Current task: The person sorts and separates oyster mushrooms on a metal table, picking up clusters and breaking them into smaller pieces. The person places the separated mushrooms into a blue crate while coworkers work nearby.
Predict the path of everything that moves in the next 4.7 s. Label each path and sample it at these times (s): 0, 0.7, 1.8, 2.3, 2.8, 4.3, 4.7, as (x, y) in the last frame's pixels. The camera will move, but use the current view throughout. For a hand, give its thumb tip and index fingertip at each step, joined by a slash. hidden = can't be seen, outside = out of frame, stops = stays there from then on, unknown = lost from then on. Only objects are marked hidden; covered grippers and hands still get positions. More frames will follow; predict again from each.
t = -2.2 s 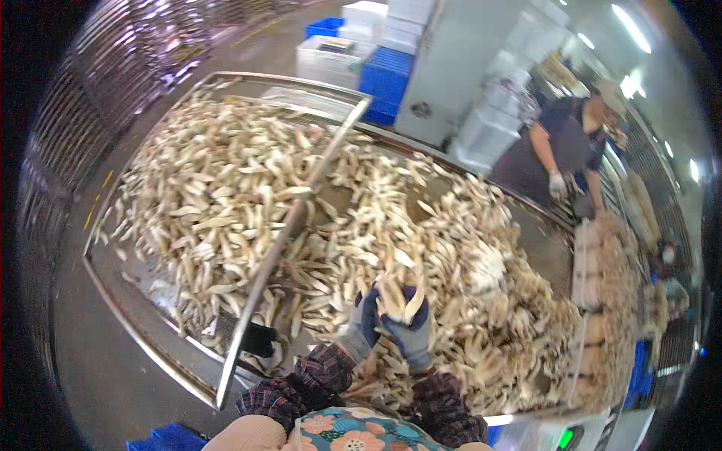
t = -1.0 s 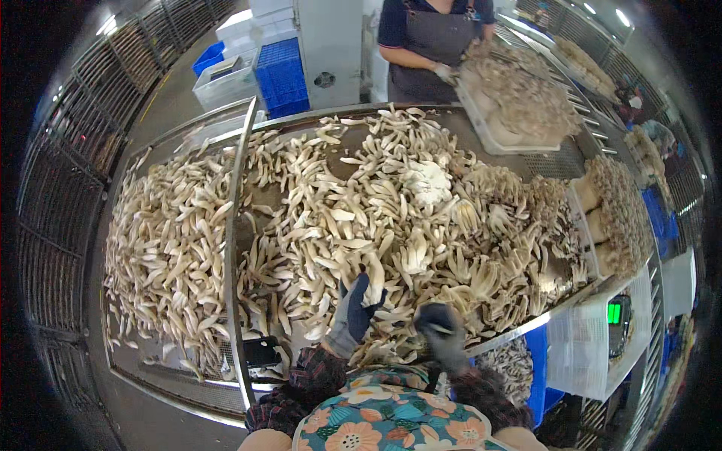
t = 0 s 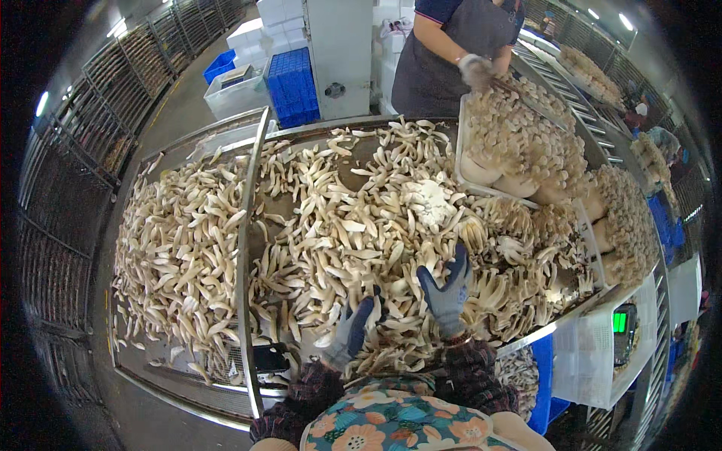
pale oyster mushroom cluster: (427, 265) (427, 265) (427, 265) (433, 258) (415, 275) (398, 291) (374, 285)
left hand: (375, 309)/(367, 291) (369, 306)/(384, 303) (387, 320)/(383, 302) (338, 276)/(339, 270) (396, 290)/(384, 265) (403, 323)/(407, 306) (386, 314)/(387, 296)
right hand: (416, 282)/(434, 262) (370, 328)/(382, 306) (403, 294)/(402, 293) (421, 275)/(444, 251) (432, 265)/(427, 256) (422, 324)/(430, 311) (403, 307)/(410, 299)

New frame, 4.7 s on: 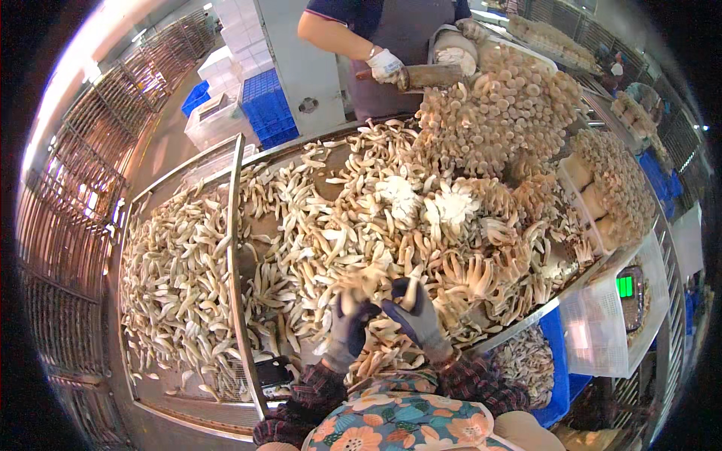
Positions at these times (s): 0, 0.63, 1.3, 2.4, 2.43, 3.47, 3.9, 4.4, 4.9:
pale oyster mushroom cluster: (359, 288) (340, 290) (350, 290) hidden hidden hidden hidden hidden hidden
thick-stemmed mushroom clump: hidden hidden hidden hidden hidden (369, 307) (367, 306) (361, 284) (369, 305)
left hand: (372, 314)/(371, 297) (352, 302)/(364, 291) (354, 297)/(354, 292) (399, 278)/(390, 259) (405, 285)/(396, 264) (358, 288)/(369, 274) (358, 299)/(364, 287) (359, 306)/(361, 296) (353, 297)/(369, 295)
right hand: (384, 304)/(392, 295) (380, 311)/(370, 297) (375, 285)/(375, 280) (431, 249)/(434, 244) (440, 260)/(441, 259) (377, 304)/(386, 288) (375, 310)/(383, 296) (374, 299)/(375, 291) (376, 289)/(376, 284)

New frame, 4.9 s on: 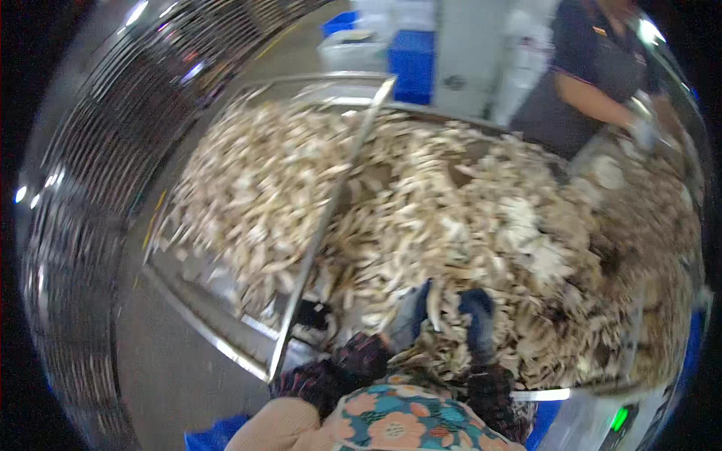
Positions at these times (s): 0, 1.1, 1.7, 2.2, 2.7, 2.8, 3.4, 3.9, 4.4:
long-stemmed oyster mushroom cluster: hidden (497, 310) (479, 296) (490, 311) (482, 308) (486, 310) (487, 311) (478, 295) (470, 304)
left hand: (426, 290)/(439, 295) (499, 311)/(498, 291) (445, 297)/(456, 285) (456, 291)/(476, 303) (457, 331)/(457, 291) (462, 335)/(460, 294) (461, 330)/(464, 302) (448, 304)/(449, 307) (452, 332)/(452, 306)
right hand: (456, 297)/(457, 291) (492, 327)/(488, 325) (457, 319)/(498, 294) (447, 333)/(459, 317) (469, 332)/(480, 309) (465, 334)/(476, 318) (452, 351)/(468, 329) (506, 369)/(520, 363) (465, 324)/(478, 317)

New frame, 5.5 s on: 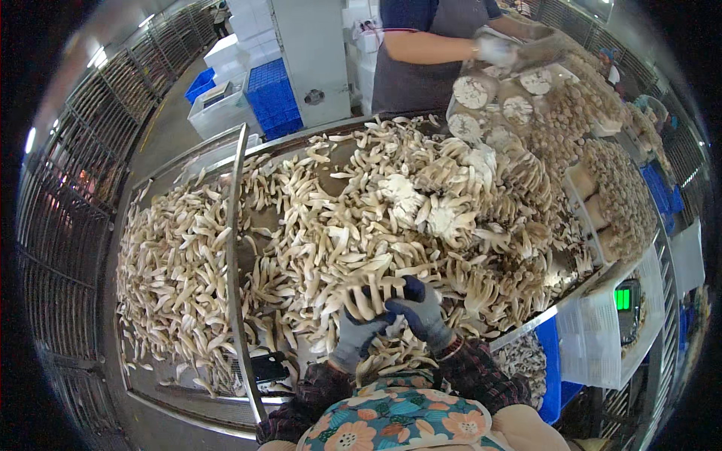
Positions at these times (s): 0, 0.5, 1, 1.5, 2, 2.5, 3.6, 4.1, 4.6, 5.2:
long-stemmed oyster mushroom cluster: (370, 293) (366, 297) (355, 303) hidden hidden hidden hidden hidden hidden hidden
blue plastic crate of mushroom bits: (527, 363) (527, 363) (527, 363) (527, 363) (527, 363) (527, 363) (527, 363) (527, 363) (520, 376) (519, 378)
left hand: (387, 314)/(377, 296) (380, 311)/(373, 294) (362, 310)/(362, 299) (345, 300)/(353, 295) (361, 309)/(343, 288) (362, 292)/(374, 287) (381, 316)/(383, 309) (354, 304)/(347, 297) (399, 256)/(406, 240) (299, 290)/(304, 284)
right hand: (395, 303)/(397, 294) (385, 300)/(391, 289) (382, 296)/(380, 294) (390, 275)/(392, 259) (375, 285)/(384, 273) (383, 276)/(390, 270) (380, 326)/(389, 297) (435, 304)/(428, 304) (546, 369)/(562, 361) (360, 286)/(375, 273)

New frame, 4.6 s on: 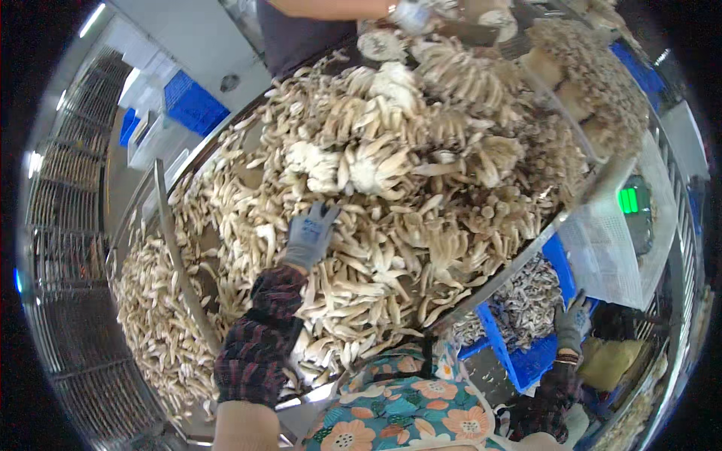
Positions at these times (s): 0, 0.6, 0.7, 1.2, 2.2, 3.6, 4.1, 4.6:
fan-shaped oyster mushroom cluster: (442, 242) (442, 242) (442, 242) (442, 242) (384, 222) (309, 227) stops
left hand: (336, 228)/(338, 207) (245, 309)/(250, 299) (255, 320)/(258, 308) (385, 318)/(357, 276) (391, 253)/(404, 244) (424, 319)/(432, 298) (430, 313)/(432, 295) (420, 308)/(424, 292)
right hand: (555, 303)/(573, 289) (305, 277)/(319, 256) (346, 264)/(366, 232) (298, 258)/(311, 248) (415, 255)/(407, 248) (519, 306)/(522, 309) (483, 271)/(493, 271) (537, 274)/(540, 257)

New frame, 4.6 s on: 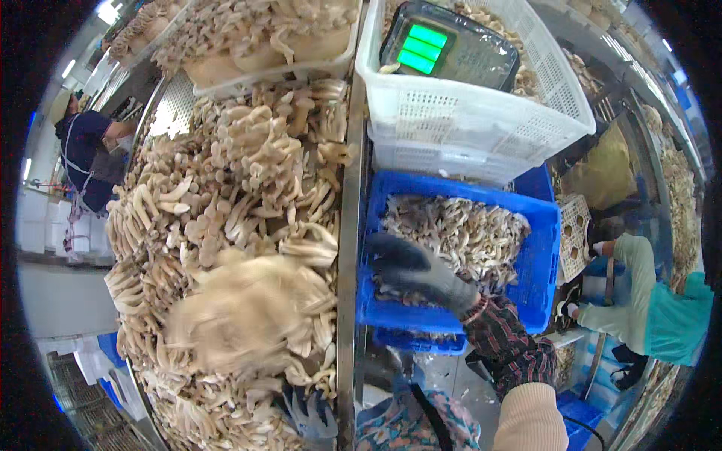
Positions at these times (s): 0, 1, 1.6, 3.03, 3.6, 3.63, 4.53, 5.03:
fan-shaped oyster mushroom cluster: (201, 416) (201, 416) (201, 416) hidden (216, 443) (216, 443) outside outside
large brown-capped mushroom cluster: (248, 316) (283, 359) (283, 359) hidden hidden hidden hidden hidden
left hand: (326, 403)/(315, 390) (334, 409)/(315, 399) (332, 398)/(320, 389) outside outside/(224, 449) outside outside outside
right hand: (400, 268)/(392, 239) (409, 229)/(416, 218) (449, 267)/(452, 257) (225, 414)/(184, 398) outside/(209, 450) outside outside outside

